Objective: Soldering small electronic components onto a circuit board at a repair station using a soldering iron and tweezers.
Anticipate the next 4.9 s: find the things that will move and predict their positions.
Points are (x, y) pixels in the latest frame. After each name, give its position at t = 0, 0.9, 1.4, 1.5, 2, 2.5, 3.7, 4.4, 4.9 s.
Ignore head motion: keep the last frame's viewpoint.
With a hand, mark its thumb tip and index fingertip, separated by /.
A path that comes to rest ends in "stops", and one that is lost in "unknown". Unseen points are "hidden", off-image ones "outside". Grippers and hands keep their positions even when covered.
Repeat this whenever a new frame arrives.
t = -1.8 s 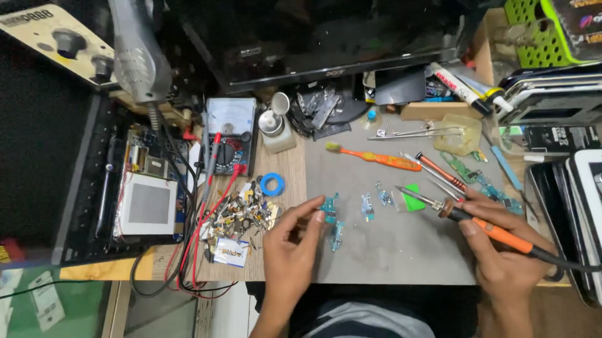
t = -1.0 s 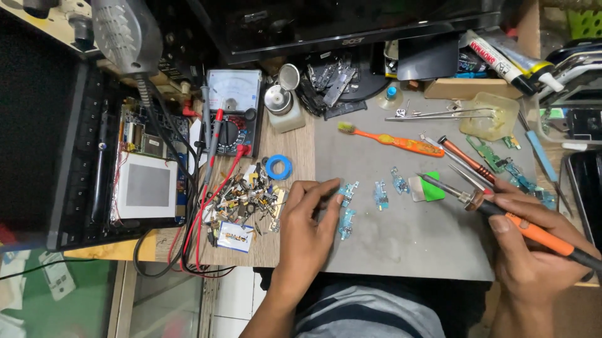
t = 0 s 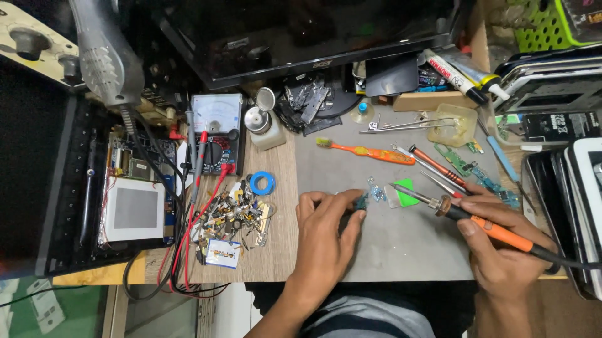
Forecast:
orange and black soldering iron: (465, 216) (453, 237) stops
small teal circuit board: (361, 201) (363, 225) stops
left hand: (362, 212)/(364, 196) (357, 233)/(355, 225) stops
right hand: (461, 218)/(466, 207) (454, 249)/(455, 231) stops

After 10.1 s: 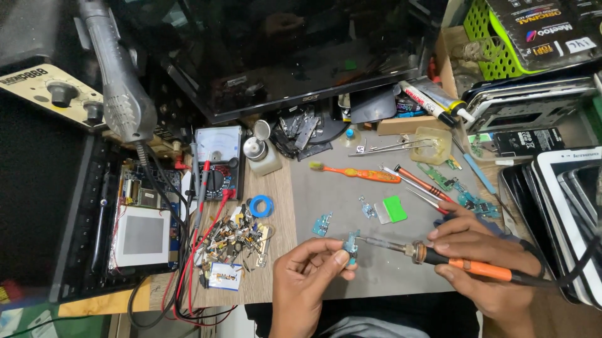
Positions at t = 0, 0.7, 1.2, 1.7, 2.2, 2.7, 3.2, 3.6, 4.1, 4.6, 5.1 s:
right hand: (437, 265)/(438, 246) (434, 265)/(434, 246) (435, 266)/(440, 247) (443, 265)/(446, 244) (443, 265)/(445, 244) (445, 258)/(445, 239) stops

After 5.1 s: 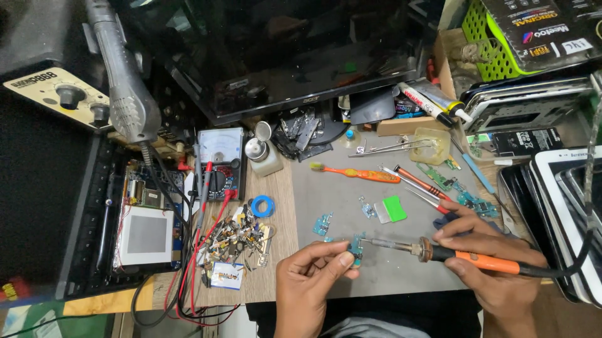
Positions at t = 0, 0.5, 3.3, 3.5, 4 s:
orange and black soldering iron: (444, 253) (444, 254) (529, 269) (515, 266) (461, 240)
small teal circuit board: (357, 248) (357, 248) hidden (362, 232) (360, 228)
right hand: (445, 259)/(446, 238) (445, 260)/(447, 239) (542, 261)/(538, 224) (507, 260)/(504, 237) (474, 240)/(459, 226)

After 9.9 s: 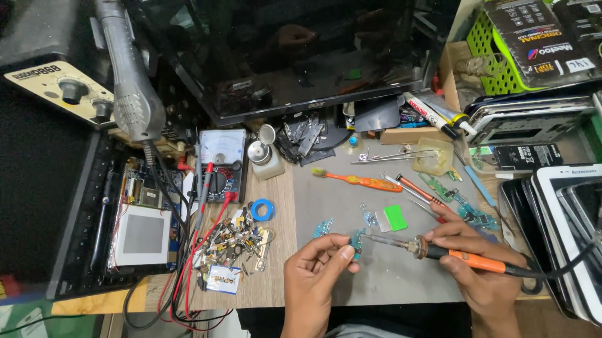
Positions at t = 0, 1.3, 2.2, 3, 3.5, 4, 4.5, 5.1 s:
small teal circuit board: (357, 244) (357, 244) (357, 244) (357, 245) (358, 245) (357, 245) (350, 244) (344, 241)
left hand: (350, 249)/(350, 239) (350, 249)/(351, 241) (350, 250)/(350, 241) (350, 251)/(351, 242) (350, 251)/(351, 242) (350, 251)/(351, 243) (344, 249)/(343, 240) (338, 248)/(336, 239)

